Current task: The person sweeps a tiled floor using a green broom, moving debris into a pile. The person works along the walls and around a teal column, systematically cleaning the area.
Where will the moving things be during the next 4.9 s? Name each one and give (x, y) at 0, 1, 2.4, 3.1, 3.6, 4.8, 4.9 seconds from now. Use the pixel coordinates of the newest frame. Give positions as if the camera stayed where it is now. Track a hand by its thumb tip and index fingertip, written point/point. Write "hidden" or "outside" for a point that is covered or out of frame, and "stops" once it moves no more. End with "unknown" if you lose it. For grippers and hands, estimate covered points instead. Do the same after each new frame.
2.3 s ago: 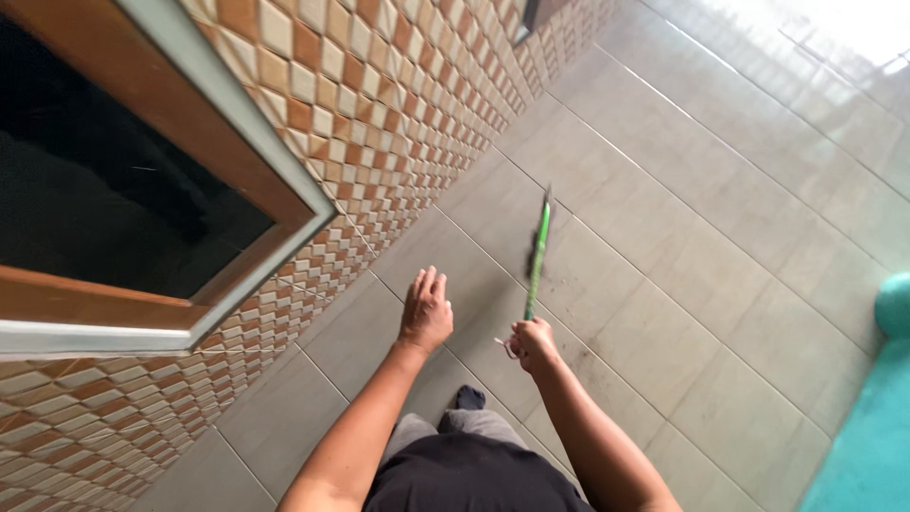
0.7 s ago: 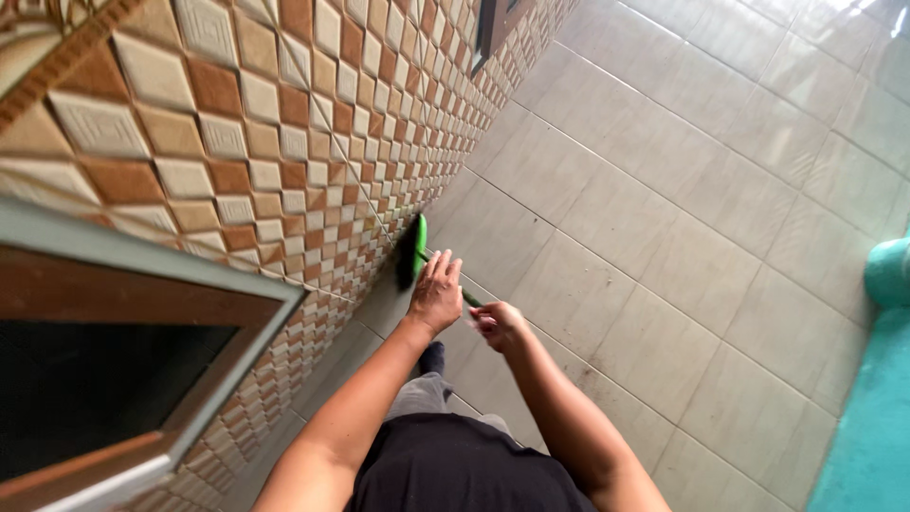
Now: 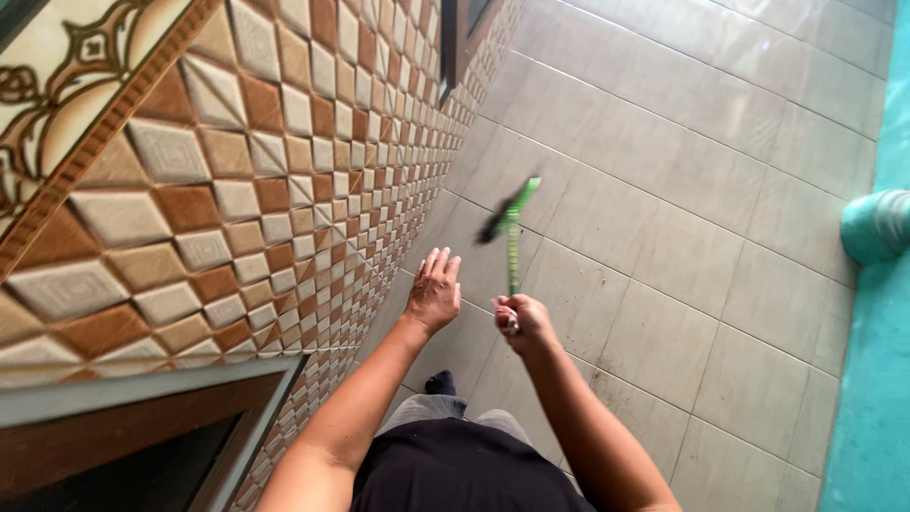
green broom with black bristles: (512, 232) (552, 211) (502, 124) (585, 115) (498, 107) (501, 69) (528, 88)
left hand: (456, 286)/(455, 257) (452, 271)/(452, 242) (504, 143)/(503, 116) (501, 133)/(500, 107) (506, 116)/(508, 90) (533, 72)/(537, 47) (535, 60)/(542, 35)
right hand: (508, 302)/(503, 301) (537, 283)/(539, 280) (527, 175)/(520, 174) (559, 179)/(561, 178) (530, 149)/(526, 147) (540, 123)/(541, 122) (548, 118)/(549, 117)

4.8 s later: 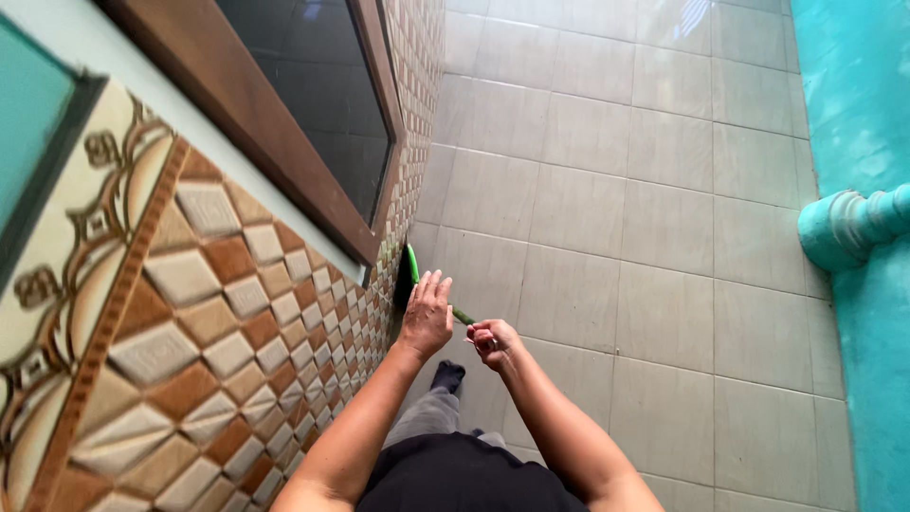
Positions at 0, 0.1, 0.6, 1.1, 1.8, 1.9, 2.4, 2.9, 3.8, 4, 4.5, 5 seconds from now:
green broom with black bristles: (415, 277) (451, 285) (528, 222) (477, 264) (630, 322) (654, 345) outside outside outside (646, 471) outside (586, 437)
left hand: (448, 310)/(445, 280) (447, 295)/(447, 266) (471, 266)/(481, 241) (511, 283)/(526, 260) (566, 367)/(589, 349) (570, 387)/(596, 370) (591, 507)/(624, 497) outside (613, 461)/(650, 462) (611, 439)/(645, 441) (607, 451)/(644, 456) (604, 434)/(638, 438)
right hand: (474, 324)/(474, 326) (482, 313)/(481, 315) (521, 296)/(524, 292) (526, 330)/(522, 333) (577, 424)/(586, 414) (587, 442)/(595, 432) outside outside (543, 502)/(542, 507) (578, 511)/outside outside (540, 458)/(536, 462)

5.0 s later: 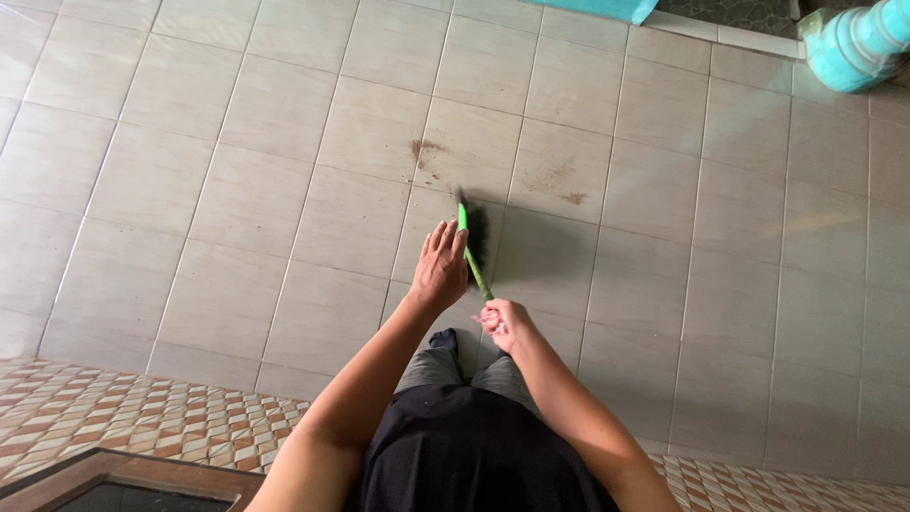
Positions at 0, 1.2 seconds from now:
green broom with black bristles: (471, 257) (525, 160)
left hand: (460, 260)/(463, 229) (526, 173)/(530, 140)
right hand: (488, 303)/(492, 308) (559, 213)/(562, 220)

